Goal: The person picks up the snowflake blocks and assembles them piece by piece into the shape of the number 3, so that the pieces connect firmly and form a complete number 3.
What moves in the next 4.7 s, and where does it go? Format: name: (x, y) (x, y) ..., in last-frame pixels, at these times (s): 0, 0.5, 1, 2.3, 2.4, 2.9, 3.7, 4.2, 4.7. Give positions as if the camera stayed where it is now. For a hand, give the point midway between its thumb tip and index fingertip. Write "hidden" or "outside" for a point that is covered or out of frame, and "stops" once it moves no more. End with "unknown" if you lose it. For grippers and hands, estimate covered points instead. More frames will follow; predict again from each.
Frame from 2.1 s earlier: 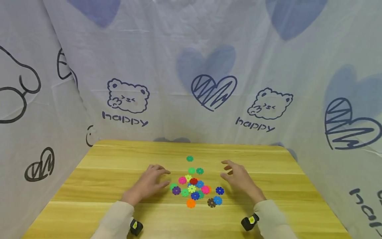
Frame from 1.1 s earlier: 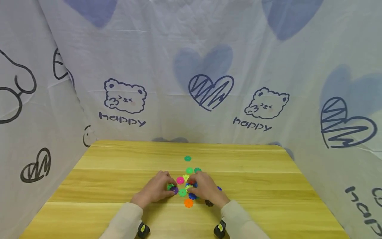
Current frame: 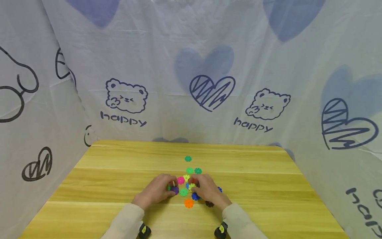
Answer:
purple snowflake block: (175, 190) (175, 189) (178, 188) (184, 186) stops
left hand: (177, 187) (176, 187) (179, 183) (183, 181) (183, 181) (184, 181) (184, 181) (185, 180) (185, 177)

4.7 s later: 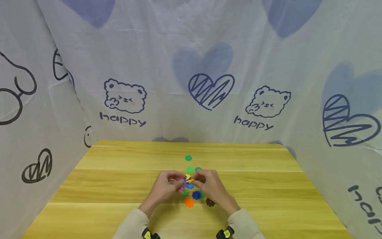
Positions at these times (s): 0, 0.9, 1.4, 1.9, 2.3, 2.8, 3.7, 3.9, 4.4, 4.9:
purple snowflake block: (185, 184) (181, 183) (177, 182) (179, 186) stops
yellow snowflake block: (190, 181) (188, 184) (185, 182) (187, 186) (185, 186) (184, 185) (186, 188) stops
dark blue snowflake block: (196, 195) (196, 195) (196, 195) (196, 195) (197, 194) (196, 189) (193, 186) (193, 186) stops
left hand: (185, 177) (187, 181) (183, 180) (185, 183) (184, 182) (184, 181) (186, 184) stops
right hand: (190, 179) (188, 180) (193, 183) (192, 191) (193, 191) (194, 184) (192, 183) (192, 183) stops

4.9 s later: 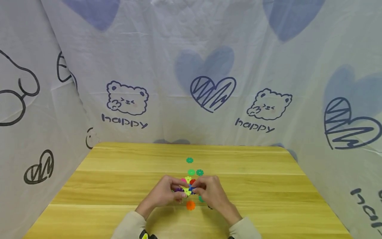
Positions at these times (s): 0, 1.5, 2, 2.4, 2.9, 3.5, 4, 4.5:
green snowflake block: (201, 199) (201, 199) (201, 199) (201, 199) (202, 196) (203, 196) (198, 186) (198, 185)
right hand: (191, 185) (193, 184) (193, 183) (196, 184) (198, 193) (198, 192) (196, 183) (196, 182)

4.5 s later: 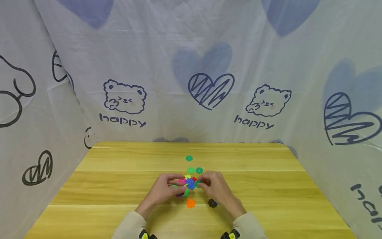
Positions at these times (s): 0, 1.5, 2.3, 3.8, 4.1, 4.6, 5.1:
dark blue snowflake block: (190, 183) (190, 187) (190, 186) (183, 180) (185, 181) (186, 182) (189, 183)
green snowflake block: (198, 183) (196, 185) (196, 185) (189, 179) (191, 179) (192, 180) (195, 182)
light blue snowflake block: (218, 201) (218, 201) (218, 201) (218, 201) (217, 199) (213, 190) (207, 181)
right hand: (195, 180) (194, 182) (196, 181) (210, 190) (213, 196) (208, 183) (205, 176)

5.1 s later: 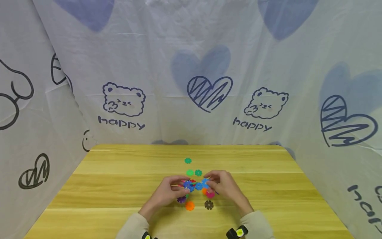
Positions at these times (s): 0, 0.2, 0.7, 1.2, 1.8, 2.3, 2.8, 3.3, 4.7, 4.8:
purple snowflake block: (182, 199) (182, 199) (182, 202) (183, 201) (182, 200) (187, 205) (185, 213) (181, 211) stops
yellow snowflake block: hidden hidden hidden hidden hidden (188, 198) (185, 204) (181, 202) stops
dark blue snowflake block: (188, 185) (188, 185) (189, 187) (190, 187) (189, 186) (190, 190) (186, 198) (181, 196) stops
light blue snowflake block: (206, 183) (204, 183) (204, 184) (204, 185) (203, 184) (201, 183) (195, 186) (190, 184) stops
right hand: (204, 177) (203, 178) (202, 178) (202, 178) (200, 177) (200, 177) (196, 180) (203, 186) (205, 201) (205, 200)

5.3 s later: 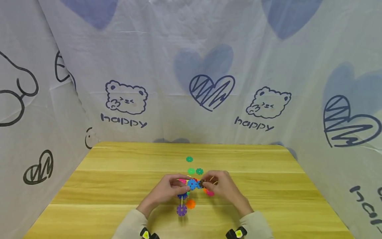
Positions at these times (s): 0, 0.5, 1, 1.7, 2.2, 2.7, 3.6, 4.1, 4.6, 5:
purple snowflake block: (181, 210) (182, 210) (181, 212) (179, 212) (180, 212) (187, 220) stops
yellow snowflake block: (182, 202) (182, 201) (181, 203) (179, 204) (180, 204) (185, 212) stops
dark blue snowflake block: (182, 196) (183, 195) (182, 197) (180, 198) (180, 197) (183, 203) stops
light blue snowflake block: (192, 184) (192, 184) (191, 186) (189, 186) (190, 186) (190, 188) (187, 190) stops
brown snowflake block: (202, 183) (199, 183) (198, 185) (195, 186) (196, 185) (194, 188) (190, 185) hidden hidden hidden
right hand: (200, 180) (199, 180) (197, 183) (195, 183) (195, 182) (193, 184) (204, 183) (205, 189) (206, 189) (204, 182)

